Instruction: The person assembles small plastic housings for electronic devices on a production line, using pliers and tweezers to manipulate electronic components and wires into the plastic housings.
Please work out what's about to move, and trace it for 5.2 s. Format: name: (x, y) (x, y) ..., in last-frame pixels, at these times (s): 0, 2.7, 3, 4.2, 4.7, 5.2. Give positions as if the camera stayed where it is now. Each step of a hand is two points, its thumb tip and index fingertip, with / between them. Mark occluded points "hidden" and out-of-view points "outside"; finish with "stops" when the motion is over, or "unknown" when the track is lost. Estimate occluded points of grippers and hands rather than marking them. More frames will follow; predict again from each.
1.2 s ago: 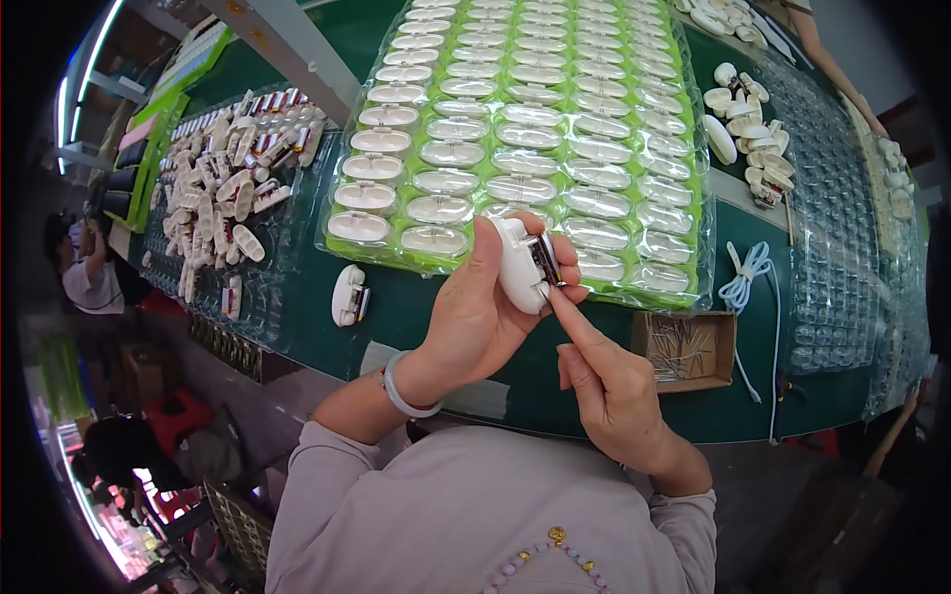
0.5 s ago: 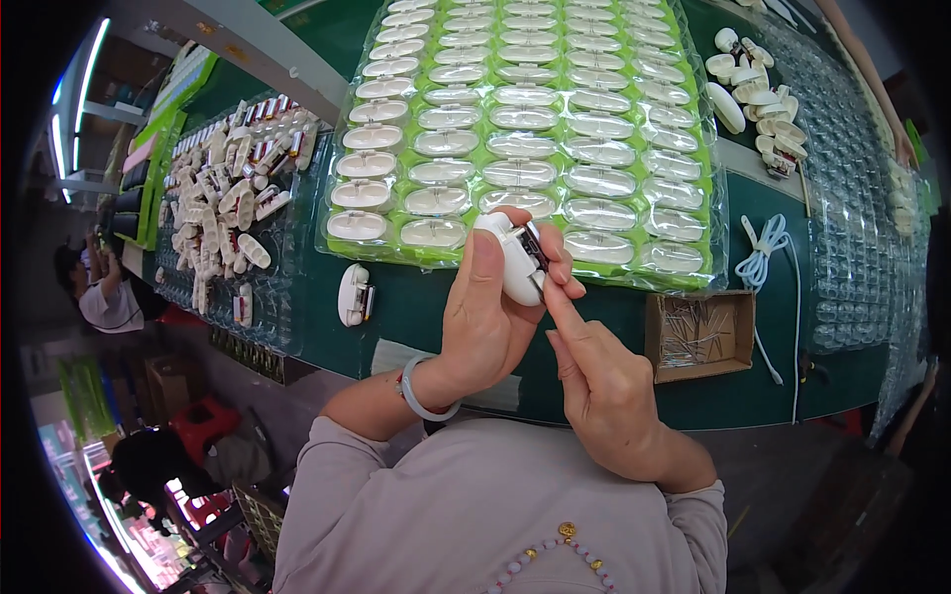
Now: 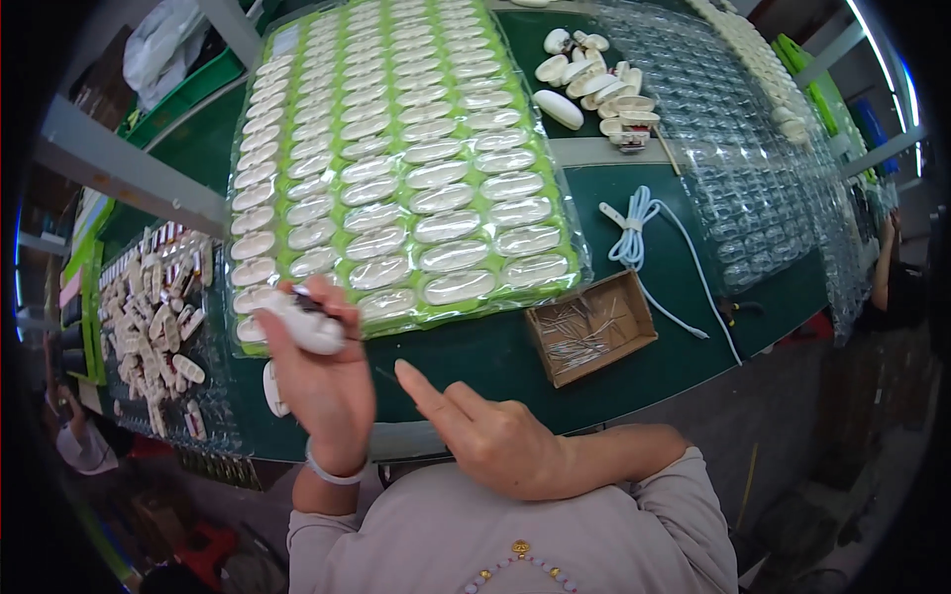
white earbud case assembly: (305, 322) (314, 375) stops
white earbud case assembly: hidden (634, 165) (601, 206) (489, 299) (490, 320) (490, 313)
thin pick tool with white handle: hidden (677, 189) (654, 222) (587, 291) (585, 322) (570, 295)
right hand: (460, 418)/(414, 369) (646, 179)/(642, 157) (634, 215)/(601, 189) (540, 324)/(527, 270) (537, 351)/(526, 292) (541, 302)/(517, 290)

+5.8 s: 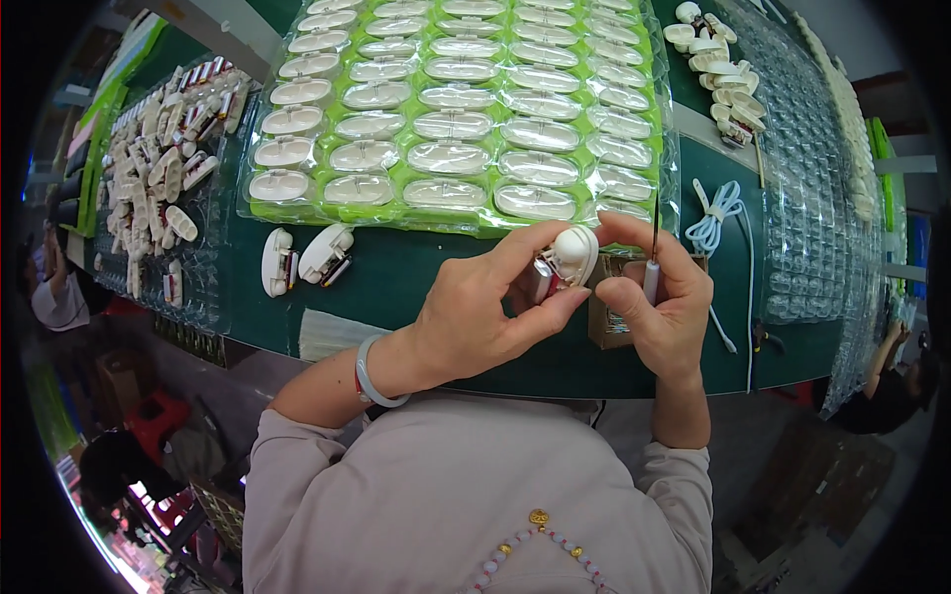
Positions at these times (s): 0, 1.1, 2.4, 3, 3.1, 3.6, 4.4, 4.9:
white earbud case assembly: (566, 260) (539, 281) (571, 288) (494, 219) (495, 213) (462, 204) (338, 188) (494, 297)
thin pick tool with white handle: (652, 272) (606, 275) (665, 260) (625, 294) (582, 286) hidden hidden (715, 250)
left hand: (572, 296)/(573, 232) (535, 296)/(527, 243) (564, 335)/(578, 244) (441, 197)/(511, 181) (441, 178)/(508, 167) (401, 179)/(481, 155) (260, 189)/(322, 139) (499, 297)/(516, 275)
right hand: (590, 289)/(603, 229) (563, 303)/(544, 248) (613, 290)/(618, 219) (606, 315)/(586, 252) (585, 331)/(568, 252) (512, 321)/(505, 238) (486, 342)/(479, 269) (685, 235)/(701, 206)

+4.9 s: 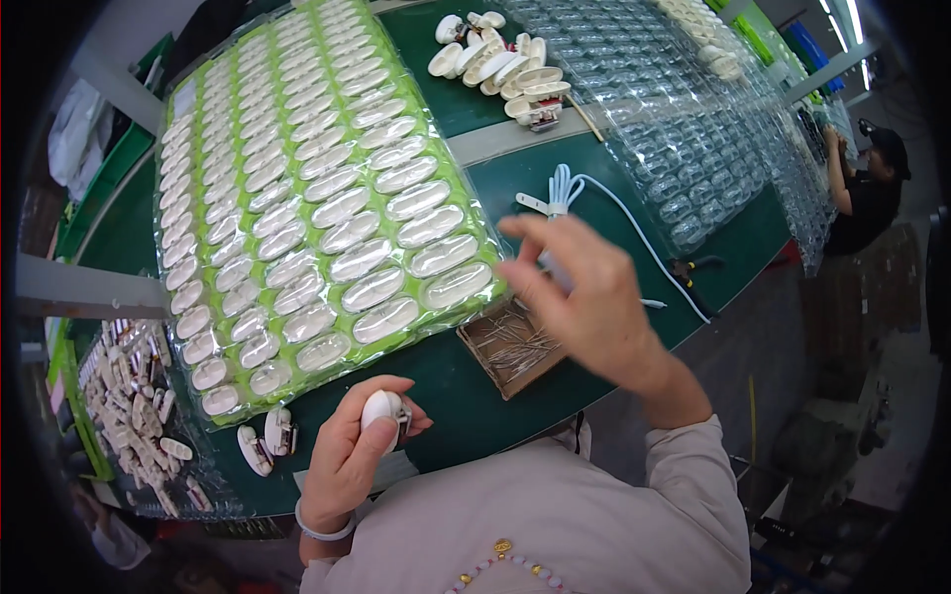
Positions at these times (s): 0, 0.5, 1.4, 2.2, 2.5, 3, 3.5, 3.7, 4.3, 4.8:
white earbud case assembly: (385, 419) (295, 428) (282, 430) stops
white earbud case assembly: (538, 111) (539, 114) (432, 329) (389, 353) (372, 350) (338, 338) (323, 349) (317, 352) (235, 457) (327, 427)
white earbud case assembly: hidden hidden (527, 112) (527, 112) (527, 112) (527, 112) (527, 112) (527, 112) (527, 112) (563, 103)
thin pick tool with white handle: (551, 264) (534, 272) (495, 290) (479, 309) (484, 295) hidden hidden hidden (570, 238) (583, 104)
left hand: (391, 416)/(403, 386) (300, 426)/(280, 411) (503, 379)/(399, 257) (400, 369)/(374, 279) (406, 355)/(391, 287) (296, 323)/(333, 277) (291, 336)/(329, 284) (304, 345)/(330, 294) (219, 471)/(224, 407) (330, 424)/(310, 401)
right hand: (512, 274)/(515, 234) (535, 134)/(535, 117) (461, 346)/(451, 308) (443, 345)/(422, 288) (453, 328)/(426, 281) (429, 400)/(378, 350) (422, 401)/(371, 353) (421, 394)/(373, 349) (534, 241)/(534, 181) (550, 135)/(565, 95)

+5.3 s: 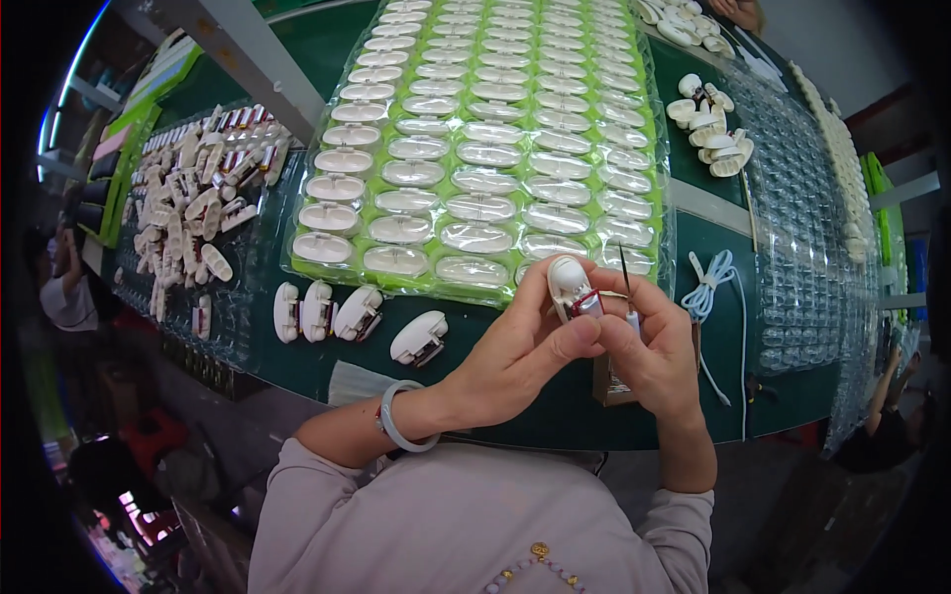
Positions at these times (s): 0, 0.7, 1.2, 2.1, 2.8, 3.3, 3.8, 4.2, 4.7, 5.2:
white earbud case assembly: (419, 339) (419, 339) (419, 339) hidden (393, 320) (386, 328) stops
white earbud case assembly: (574, 291) (491, 275) (484, 281) (466, 285) (439, 321) (425, 341) stops
white earbud case assembly: hidden hidden hidden (725, 159) (724, 149) (680, 266) (495, 335) (497, 303) (577, 306) (532, 314)
thin pick tool with white handle: (632, 312) hidden hidden hidden hidden hidden (647, 349) (624, 349) (632, 331) (611, 337)
left hand: (603, 341)/(592, 261) (441, 232)/(510, 230) (427, 234)/(494, 243) (412, 249)/(473, 240) (472, 359)/(468, 339) (583, 313)/(598, 286) (560, 306)/(594, 278) (467, 228)/(570, 256) (554, 349)/(564, 250) (518, 285)/(577, 279)
right hand: (597, 323)/(591, 275) (526, 369)/(514, 305) (531, 361)/(509, 307) (495, 370)/(494, 307) (698, 163)/(729, 146) (661, 294)/(712, 176) (575, 402)/(646, 256) (617, 354)/(613, 290) (585, 343)/(626, 265) (572, 341)/(613, 261)

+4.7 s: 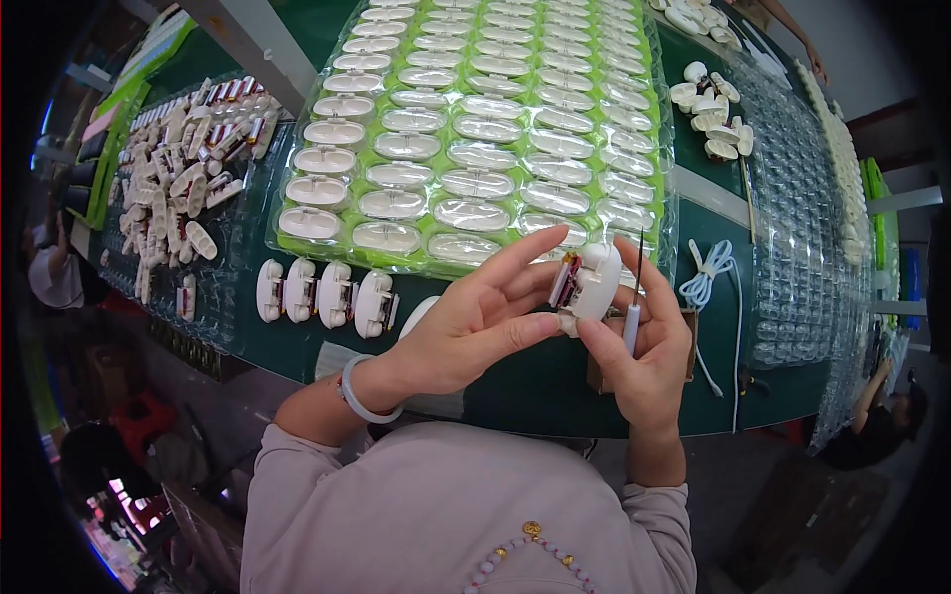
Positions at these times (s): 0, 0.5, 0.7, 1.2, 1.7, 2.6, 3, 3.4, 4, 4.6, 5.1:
white earbud case assembly: (585, 285) (538, 291) (523, 267) (558, 319) (493, 278) (493, 274) (502, 273) (348, 255) (499, 326) hidden hidden
white earbud case assembly: hidden hidden hidden hidden hidden hidden hidden (753, 145) (734, 141) (512, 288) (543, 268)
thin pick tool with white handle: (633, 315) (612, 320) (619, 339) (656, 313) hidden hidden hidden hidden hidden (590, 317) (609, 274)
left hand: (553, 330)/(566, 227) (517, 261)/(578, 257) (494, 247)/(549, 220) (535, 282)/(579, 275) (460, 223)/(513, 219) (484, 259)/(509, 224) (519, 299)/(514, 225) (316, 263)/(342, 204) (490, 348)/(501, 307) (541, 294)/(545, 235) (514, 261)/(552, 233)
right hand: (584, 325)/(629, 245) (571, 323)/(615, 241) (570, 357)/(617, 271) (594, 293)/(664, 246) (534, 370)/(529, 307) (536, 365)/(525, 307) (540, 366)/(534, 304) (627, 315)/(644, 255) (734, 150)/(735, 138) (546, 334)/(555, 273) (592, 284)/(553, 268)

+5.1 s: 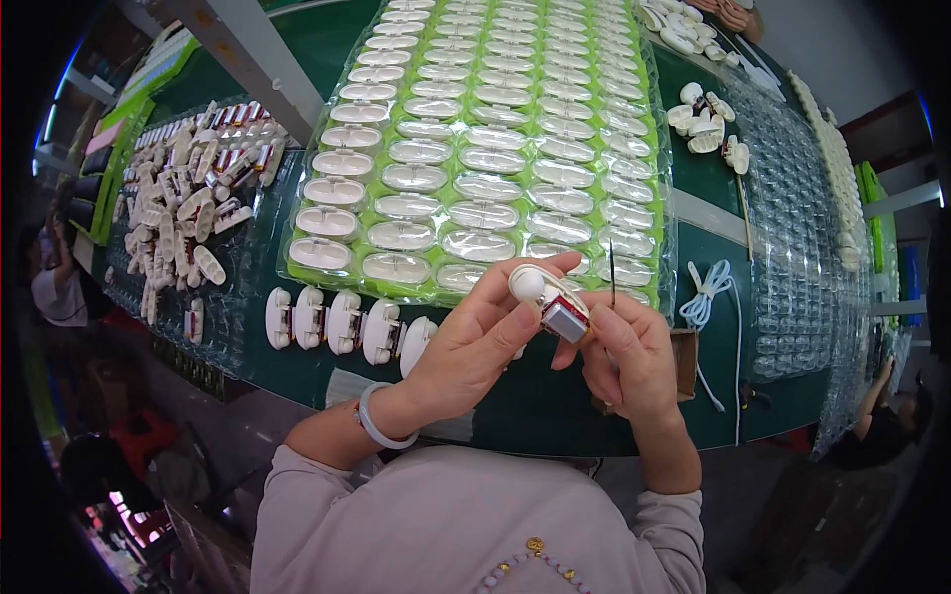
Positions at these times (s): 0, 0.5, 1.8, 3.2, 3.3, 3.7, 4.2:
white earbud case assembly: (550, 303) (492, 288) (491, 296) (545, 383) stops
white earbud case assembly: (736, 154) (736, 154) (736, 154) (659, 290) (613, 314) (577, 320) (562, 314)
thin pick tool with white handle: (612, 304) hidden hidden (736, 312) (693, 343) (657, 372) (680, 386)
left hand: (522, 295)/(557, 266) (444, 242)/(511, 241) (458, 276)/(493, 252) (600, 386)/(574, 253) (615, 376)/(595, 254) (576, 347)/(569, 249) (560, 332)/(567, 268)
right hand: (596, 315)/(558, 299) (548, 383)/(535, 320) (524, 379)/(517, 318) (676, 325)/(682, 289) (631, 359)/(640, 320) (591, 371)/(615, 324) (622, 356)/(640, 339)

